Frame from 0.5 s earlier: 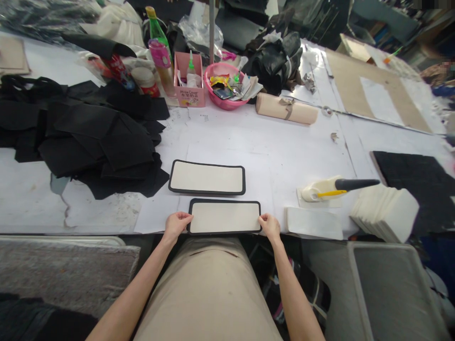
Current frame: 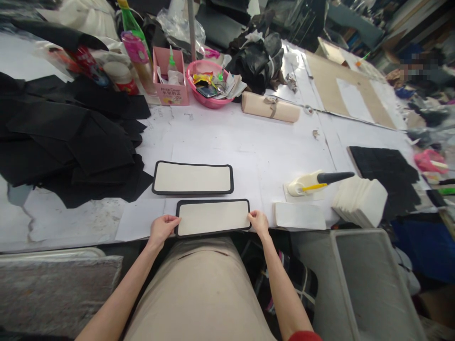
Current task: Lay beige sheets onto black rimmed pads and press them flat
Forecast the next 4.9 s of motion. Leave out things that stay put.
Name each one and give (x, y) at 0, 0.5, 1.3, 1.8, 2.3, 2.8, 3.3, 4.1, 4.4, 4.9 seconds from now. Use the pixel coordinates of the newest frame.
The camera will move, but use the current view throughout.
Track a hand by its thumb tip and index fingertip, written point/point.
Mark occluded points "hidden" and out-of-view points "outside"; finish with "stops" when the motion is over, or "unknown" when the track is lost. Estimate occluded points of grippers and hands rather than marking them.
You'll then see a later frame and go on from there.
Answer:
left hand: (182, 218)/(178, 221) (182, 219)/(178, 221) (182, 218)/(176, 221) (198, 221)/(199, 207) (203, 225)/(202, 206) (203, 225)/(201, 206) (202, 225)/(200, 206) (181, 227)/(179, 219) (180, 227)/(179, 218) (169, 215)/(164, 212)
right hand: (251, 215)/(249, 217) (250, 216)/(249, 217) (257, 211)/(255, 212) (210, 217)/(210, 202) (212, 216)/(213, 201) (230, 213)/(235, 197) (230, 214)/(234, 198) (244, 215)/(248, 205) (247, 220)/(251, 212) (249, 211)/(250, 208)

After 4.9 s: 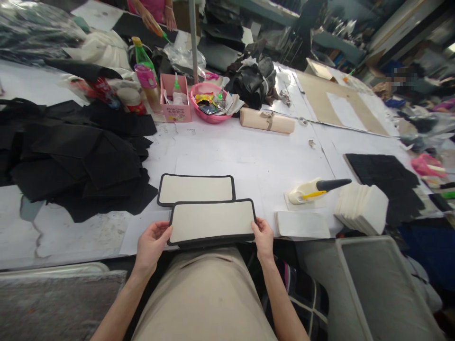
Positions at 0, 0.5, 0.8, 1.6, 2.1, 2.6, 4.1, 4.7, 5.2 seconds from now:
beige rectangular sheet: (213, 220) (196, 190) stops
black rounded rectangular pad: (213, 221) (196, 191) stops
beige rectangular sheet: (302, 224) (302, 224) (302, 224) (303, 224) (309, 223) (307, 224) (328, 243) (289, 244) (234, 228)
left hand: (173, 226)/(169, 224) (158, 192)/(154, 189) (190, 223)/(190, 219) (204, 232)/(203, 229) (204, 232)/(204, 229) (230, 229)/(235, 225) (260, 223)/(259, 220) (235, 218)/(233, 221) (195, 232)/(190, 237)
right hand: (251, 220)/(252, 217) (241, 197)/(241, 193) (277, 223)/(275, 224) (283, 224)/(281, 225) (299, 228)/(298, 228) (287, 226)/(285, 227) (372, 260)/(376, 261) (343, 262)/(347, 264) (276, 227)/(276, 231)

